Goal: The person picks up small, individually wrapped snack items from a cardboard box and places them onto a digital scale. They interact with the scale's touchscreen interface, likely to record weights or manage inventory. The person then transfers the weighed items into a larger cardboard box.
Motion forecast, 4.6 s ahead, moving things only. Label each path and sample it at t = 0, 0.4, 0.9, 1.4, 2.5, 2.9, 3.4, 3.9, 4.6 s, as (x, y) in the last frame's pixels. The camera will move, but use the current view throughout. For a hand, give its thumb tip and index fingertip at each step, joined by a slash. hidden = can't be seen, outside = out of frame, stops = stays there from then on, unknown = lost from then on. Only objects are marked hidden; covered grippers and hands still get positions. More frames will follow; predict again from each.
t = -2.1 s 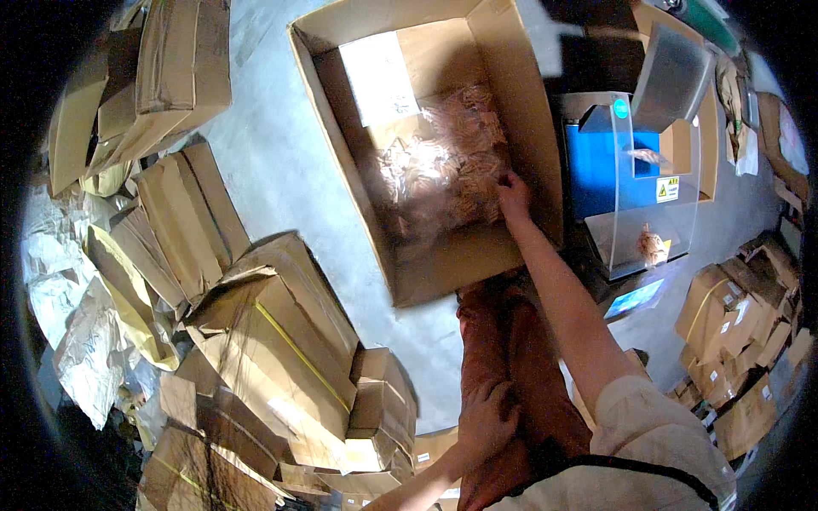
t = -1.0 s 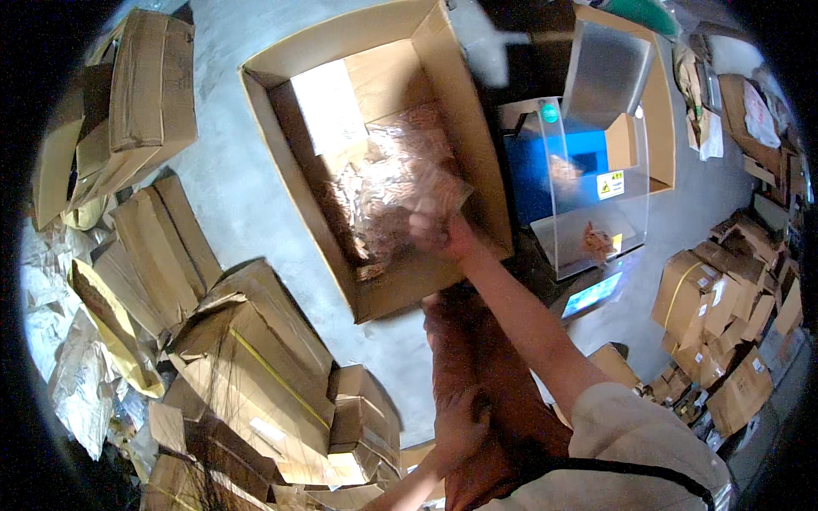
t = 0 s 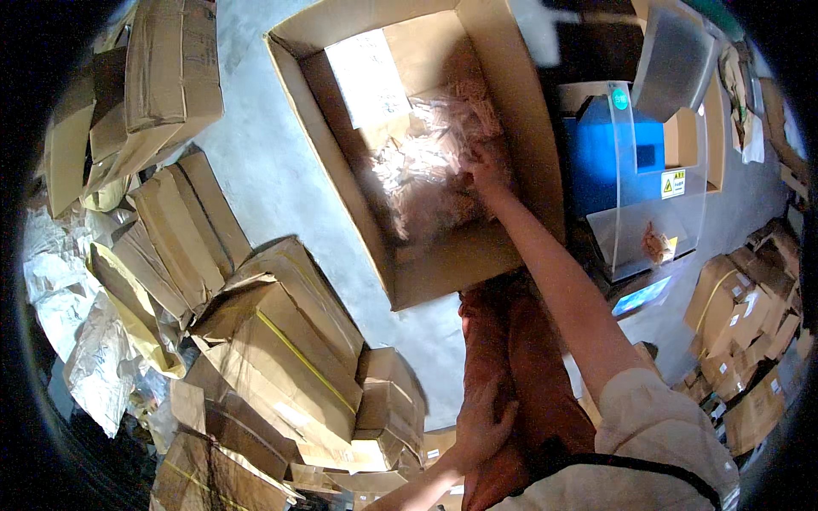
left hand: (514, 404)/(496, 375) (517, 404)/(498, 376) (519, 403)/(504, 374) (517, 405)/(505, 375) (521, 404)/(513, 381) (520, 404)/(514, 382) (507, 399)/(490, 369) (507, 405)/(502, 383) (508, 407)/(499, 384)
right hand: (459, 162)/(461, 149) (489, 171)/(485, 169) (483, 174)/(492, 165) (468, 212)/(476, 192) (473, 203)/(477, 196) (462, 186)/(457, 183) (469, 140)/(482, 129) (458, 148)/(455, 136) (463, 174)/(458, 159)

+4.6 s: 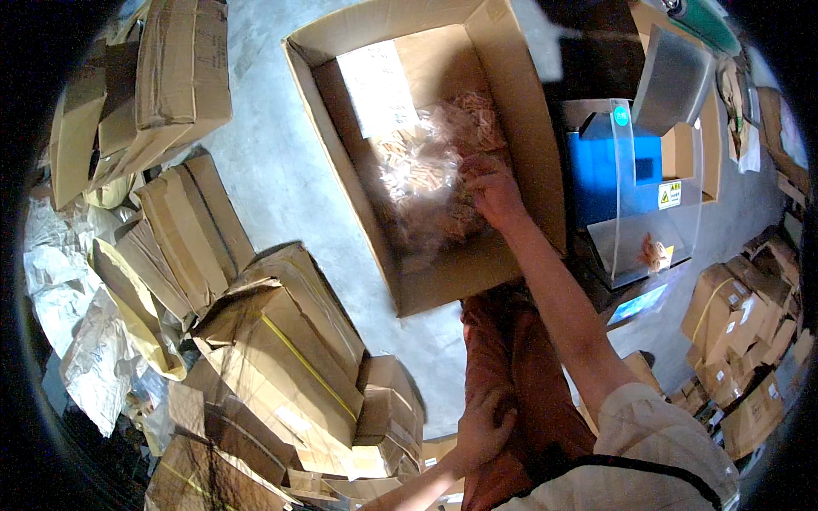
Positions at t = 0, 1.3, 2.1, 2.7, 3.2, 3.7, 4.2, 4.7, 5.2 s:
clear packet of small tan sticks: (653, 252) (653, 252) (618, 297) (626, 150) (626, 150) (626, 150) (668, 201) (706, 266) outside
left hand: (512, 411)/(503, 388) (389, 135)/(400, 131) (633, 314)/(634, 304) (552, 291)/(560, 271) (478, 255)/(496, 278) (517, 126)/(502, 132) (522, 124)/(509, 127) (609, 330)/(599, 308) outside/(469, 509)
right hand: (470, 184)/(465, 170) (676, 278)/(687, 256) (644, 334)/(637, 307) (670, 221)/(656, 216) (703, 207)/(697, 200) (676, 156)/(661, 154) (670, 123)/(651, 127) (709, 294)/(706, 283) outside

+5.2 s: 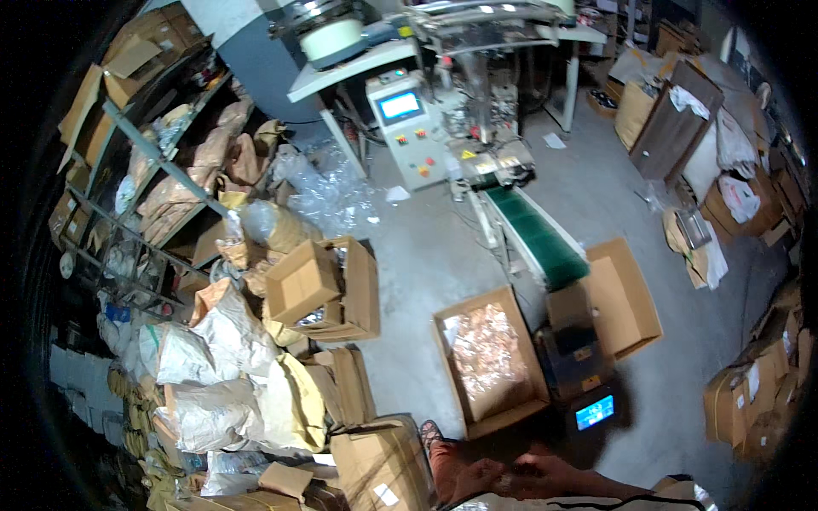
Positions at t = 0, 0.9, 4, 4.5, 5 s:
clear packet of small tan sticks: (509, 478) (374, 370) hidden hidden hidden
left hand: (499, 466)/(501, 467) (363, 354)/(368, 351) unknown
right hand: (517, 480)/(513, 473) (365, 303)/(364, 299) (409, 122)/(407, 113) (414, 123)/(414, 113) (402, 170)/(404, 168)

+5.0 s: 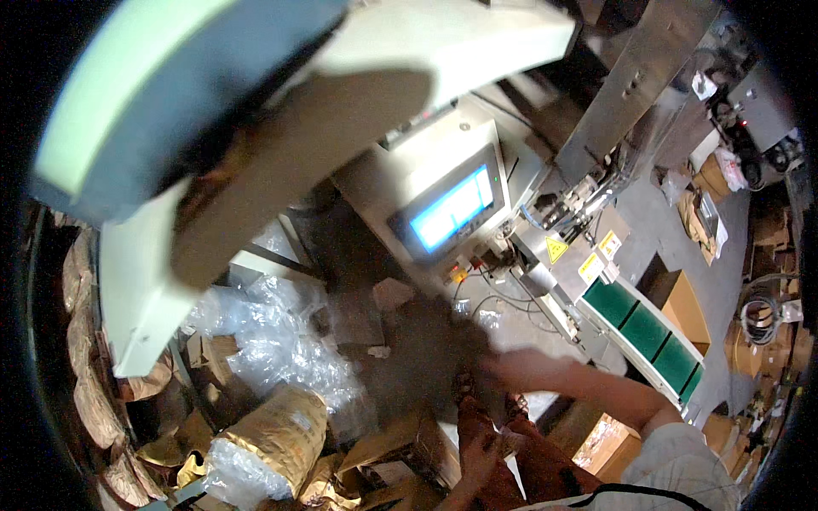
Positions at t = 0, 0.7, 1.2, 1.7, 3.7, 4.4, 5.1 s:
clear packet of small tan sticks: hidden hidden hidden outside hidden hidden (803, 224)

